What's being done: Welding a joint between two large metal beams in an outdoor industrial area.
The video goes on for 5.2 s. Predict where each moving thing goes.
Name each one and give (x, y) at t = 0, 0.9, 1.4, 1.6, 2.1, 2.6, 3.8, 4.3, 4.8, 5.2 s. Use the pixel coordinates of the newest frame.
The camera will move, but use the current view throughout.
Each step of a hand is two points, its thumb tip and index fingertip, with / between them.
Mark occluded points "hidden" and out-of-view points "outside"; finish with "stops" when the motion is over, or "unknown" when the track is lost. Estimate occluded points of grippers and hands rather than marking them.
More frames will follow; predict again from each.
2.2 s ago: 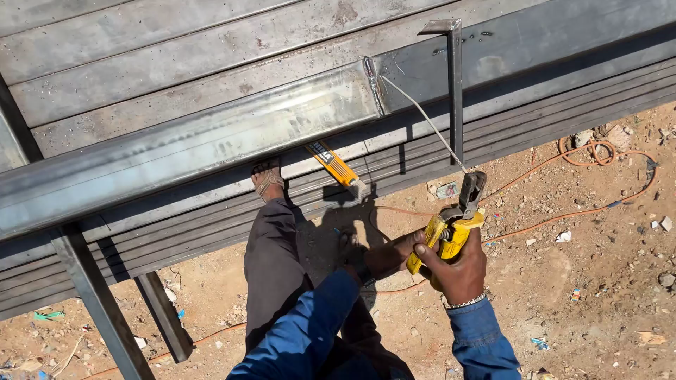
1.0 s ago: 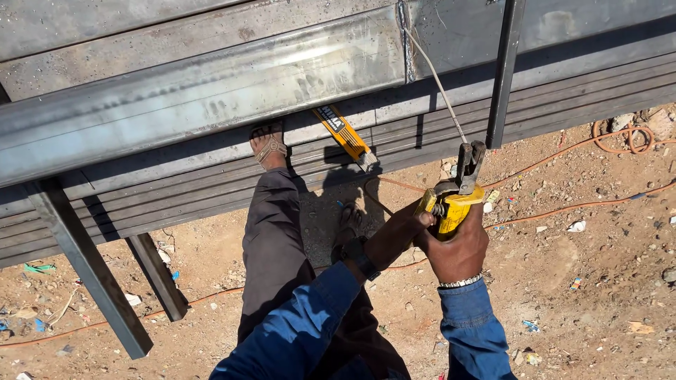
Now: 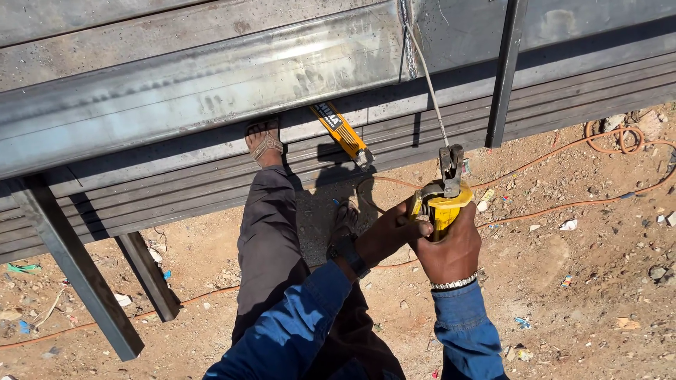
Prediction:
yellow electrode holder with welding rod: (446, 201) (471, 205) (453, 197) (451, 199) (453, 200) (482, 204) (450, 191) (454, 199) (446, 195) (446, 198)
right hand: (419, 220)/(453, 196) (436, 213)/(470, 192) (403, 214)/(457, 189) (407, 214)/(454, 188) (409, 216)/(452, 192) (477, 211)/(477, 195) (401, 208)/(451, 180) (422, 206)/(449, 185) (409, 212)/(448, 186) (413, 216)/(448, 188)

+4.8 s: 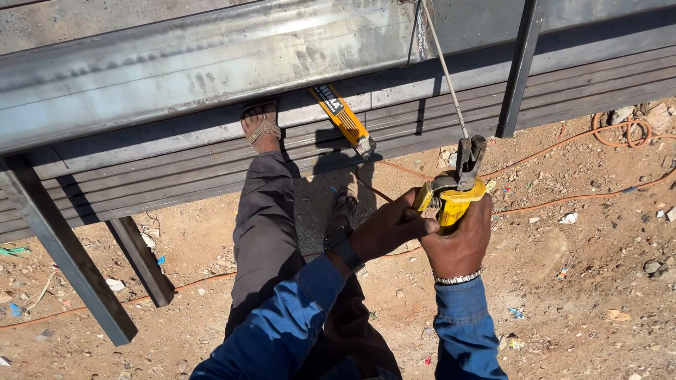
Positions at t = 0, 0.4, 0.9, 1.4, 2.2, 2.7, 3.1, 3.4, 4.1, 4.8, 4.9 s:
yellow electrode holder with welding rod: (457, 194) (458, 197) (460, 199) (471, 201) (499, 208) (458, 197) (457, 204) stops
left hand: (435, 226)/(438, 193) (433, 229)/(438, 198) (434, 229)/(437, 194) (431, 223)/(441, 197) (416, 235)/(435, 202) (423, 242)/(432, 201) (426, 248)/(431, 199) stops
right hand: (418, 210)/(460, 184) (422, 215)/(461, 186) (421, 215)/(461, 185) (447, 213)/(468, 187) (466, 221)/(497, 196) (408, 219)/(455, 189) (405, 224)/(456, 194) (409, 224)/(456, 195) stops

